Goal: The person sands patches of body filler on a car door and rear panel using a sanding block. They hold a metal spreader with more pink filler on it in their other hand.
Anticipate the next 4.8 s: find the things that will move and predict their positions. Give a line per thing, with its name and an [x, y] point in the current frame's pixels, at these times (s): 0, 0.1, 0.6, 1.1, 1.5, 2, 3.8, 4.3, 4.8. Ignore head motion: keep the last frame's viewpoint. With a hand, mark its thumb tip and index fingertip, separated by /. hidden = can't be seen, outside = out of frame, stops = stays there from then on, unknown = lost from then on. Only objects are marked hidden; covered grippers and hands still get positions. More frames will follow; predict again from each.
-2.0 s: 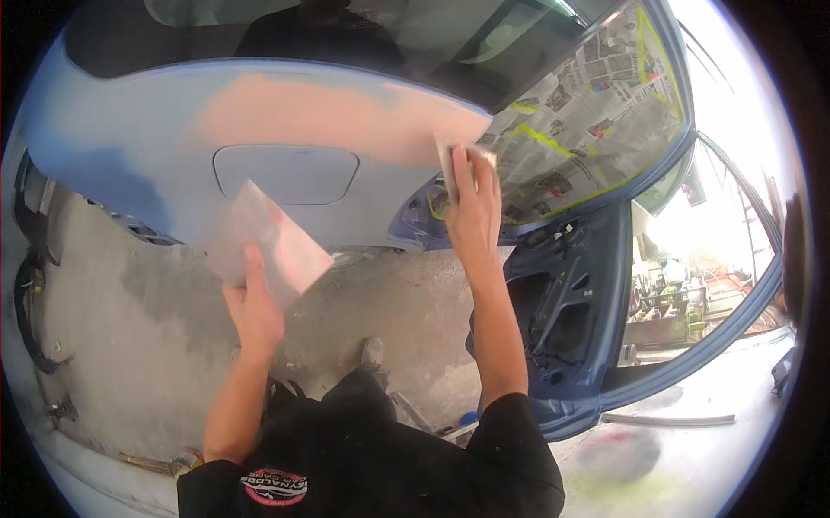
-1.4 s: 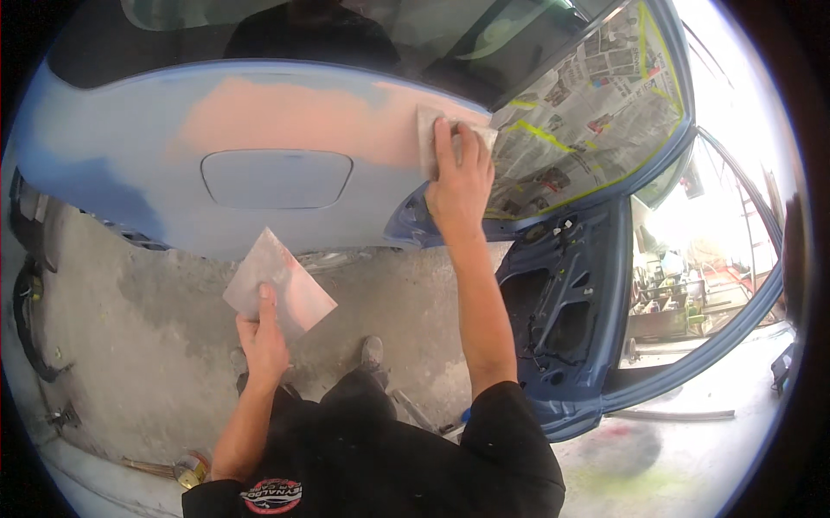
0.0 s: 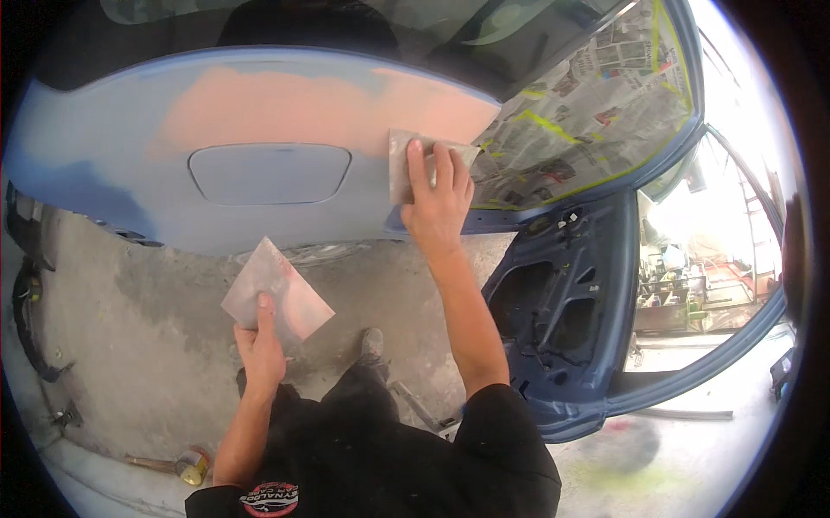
metal spreader with pink filler: [276, 293] [276, 294] [314, 270] [277, 297] [272, 307] [275, 305] [340, 303] [349, 313] [288, 283]
plain metal spreader: [431, 167] [419, 179] [369, 274] [433, 182] [402, 122] [493, 137] [399, 301] [444, 325] [381, 359]
left hand: [265, 300]/[272, 292] [263, 300]/[269, 291] [302, 275]/[302, 259] [263, 294]/[267, 275] [259, 306]/[266, 288] [263, 305]/[268, 286] [336, 306]/[335, 287] [346, 309]/[357, 298] [259, 275]/[282, 260]
right hand: [421, 188]/[414, 145] [409, 201]/[403, 157] [399, 301]/[378, 257] [435, 207]/[447, 162] [371, 135]/[388, 93] [481, 152]/[500, 131] [426, 324]/[419, 296] [455, 359]/[448, 335] [392, 387]/[378, 374]

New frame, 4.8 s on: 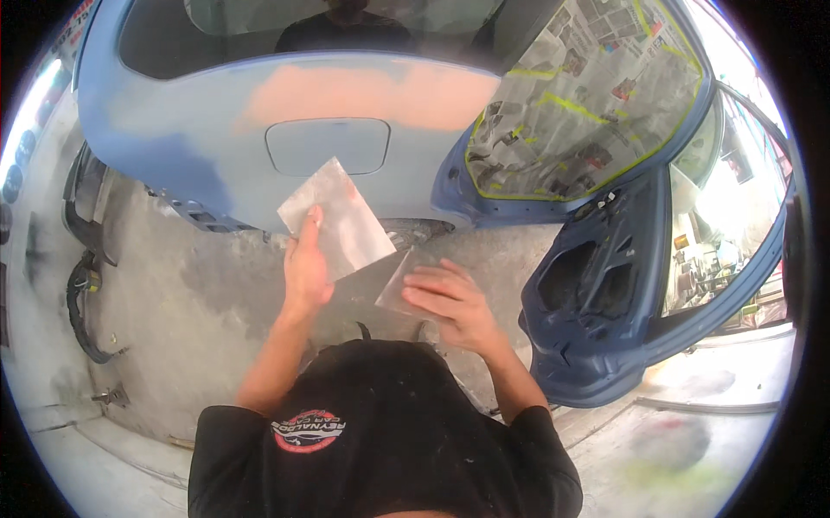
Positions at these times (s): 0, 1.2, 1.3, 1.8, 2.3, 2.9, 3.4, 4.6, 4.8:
metal spreader with pink filler: [336, 219] [340, 258] [337, 258] [340, 255] [332, 254] [334, 260] [331, 262] [319, 269] [306, 275]
plain metal spreader: [412, 285] [477, 95] [476, 94] [460, 107] [441, 141] [478, 124] [475, 97] [477, 161] [475, 191]
left hand: [313, 207]/[333, 205] [330, 255]/[339, 239] [327, 254]/[334, 240] [329, 251]/[335, 238] [321, 250]/[328, 236] [322, 258]/[329, 243] [318, 259]/[323, 246] [306, 266]/[314, 252] [295, 273]/[301, 261]
right hand: [424, 318]/[407, 293] [472, 115]/[461, 83] [472, 113]/[460, 81] [452, 126]/[441, 95] [430, 154]/[421, 127] [471, 138]/[464, 106] [473, 112]/[459, 81] [478, 187]/[479, 156] [479, 204]/[480, 187]

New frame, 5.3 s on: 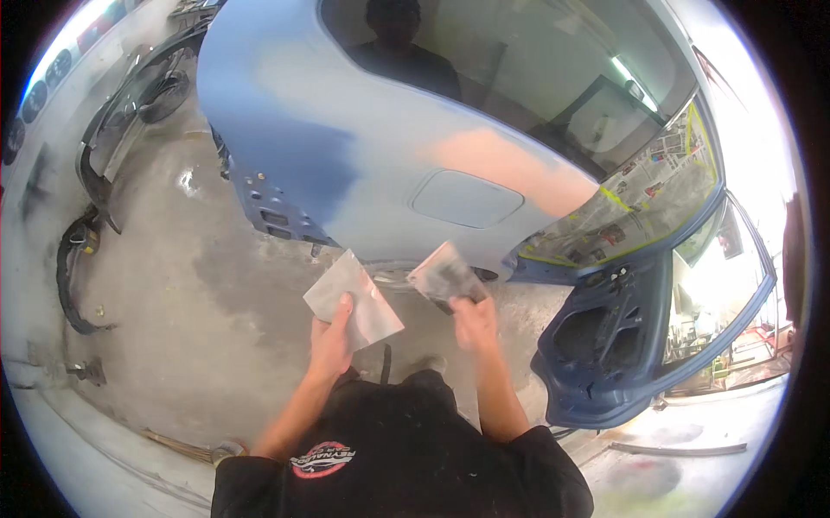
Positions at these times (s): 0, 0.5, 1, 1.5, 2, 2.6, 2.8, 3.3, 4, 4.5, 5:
metal spreader with pink filler: [353, 302] [344, 294] [333, 356] [314, 342] [288, 322] [333, 292] [328, 256] [401, 283] [420, 294] [407, 265] [409, 232]
plain metal spreader: [447, 277] [449, 315] [551, 405] [444, 364] [346, 317] [385, 360] [409, 358] [508, 336] [470, 334] [463, 296] [471, 247]
left hand: [346, 299]/[351, 286] [336, 288]/[342, 274] [329, 350]/[330, 343] [308, 344]/[317, 344] [277, 298]/[298, 327] [319, 287]/[333, 293] [294, 243]/[324, 232] [392, 275]/[405, 251] [422, 280]/[433, 287] [417, 275]/[402, 285] [415, 232]/[406, 221]
right hand: [451, 300]/[450, 268] [455, 339]/[455, 309] [572, 421]/[576, 385] [378, 457]/[319, 413] [370, 331]/[337, 308] [377, 391]/[349, 369] [404, 401]/[390, 388] [499, 360]/[492, 334] [478, 351]/[472, 332] [451, 325]/[450, 297] [480, 289]/[476, 250]

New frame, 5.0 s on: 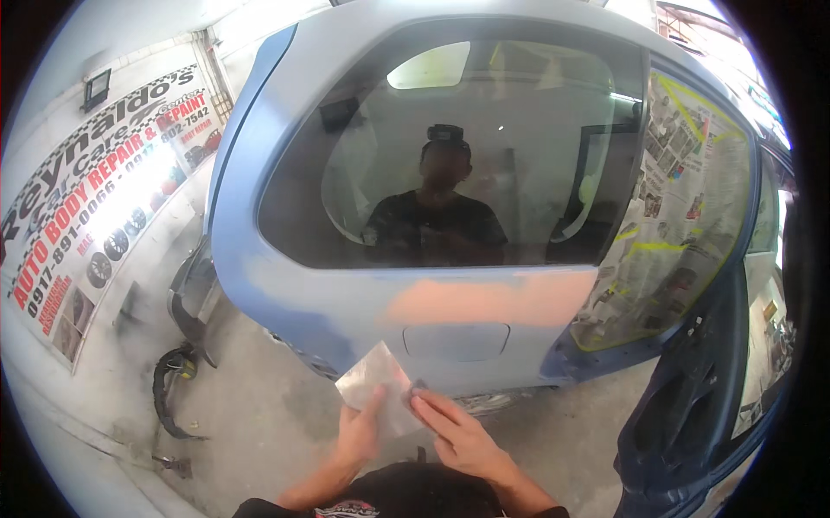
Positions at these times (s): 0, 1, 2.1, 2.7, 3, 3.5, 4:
metal spreader with pink filler: [379, 388] [286, 421] [260, 404] [317, 366] [285, 328] [305, 338] [317, 354]
plain metal spreader: [421, 399] [301, 377] [269, 356] [346, 307] [499, 239] [560, 330] [453, 382]
left hand: [378, 389]/[381, 378] [273, 419]/[282, 406] [246, 403]/[255, 388] [309, 363]/[307, 345] [260, 329]/[273, 312] [285, 337]/[298, 321] [296, 352]/[310, 340]
right hand: [443, 433]/[416, 404] [387, 88]/[427, 65] [326, 148]/[320, 136] [361, 323]/[351, 326] [503, 270]/[507, 249] [580, 346]/[591, 321] [465, 387]/[458, 378]

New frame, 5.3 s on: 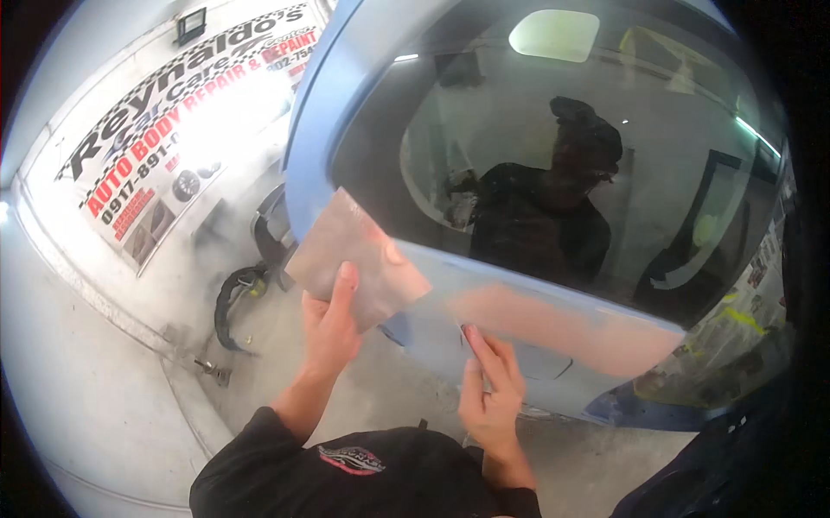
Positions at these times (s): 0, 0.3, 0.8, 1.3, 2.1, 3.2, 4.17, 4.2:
metal spreader with pink filler: [357, 263] [329, 272] [317, 279] [235, 283] [237, 308] [243, 321] [230, 325] [231, 325]
plain metal spreader: [467, 343] [444, 323] [430, 311] [414, 174] outside outside outside outside
left hand: [344, 270]/[350, 250] [329, 282]/[329, 261] [318, 286]/[320, 262] [216, 287]/[227, 266] [215, 311]/[224, 293] [223, 322]/[232, 305] [214, 323]/[226, 307] [212, 325]/[224, 309]
right hand: [472, 366]/[471, 332] [420, 346]/[416, 317] [414, 340]/[401, 314] [428, 186]/[429, 155] outside outside outside outside

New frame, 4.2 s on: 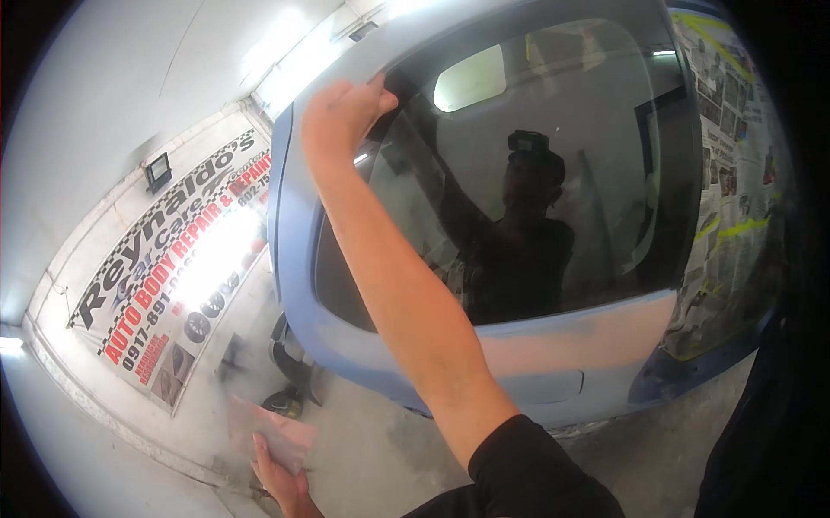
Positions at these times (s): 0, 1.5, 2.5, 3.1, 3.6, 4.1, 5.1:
metal spreader with pink filler: [271, 436] [269, 431] [295, 384] [363, 316] [407, 288] [444, 316] [447, 387]
plain metal spreader: [361, 93] [357, 72] [381, 275] [405, 210] [470, 175] outside [377, 29]
left hand: [255, 439]/[262, 425] [254, 434]/[261, 422] [277, 396]/[285, 368] [354, 325]/[364, 304] [398, 296]/[403, 279] [429, 335]/[429, 324] [425, 399]/[428, 392]
right hand: [345, 88]/[371, 75] [312, 56]/[340, 57] [414, 315]/[372, 302] [460, 273]/[418, 276] [526, 216]/[489, 219] outside/[377, 11] [407, 15]/[388, 54]

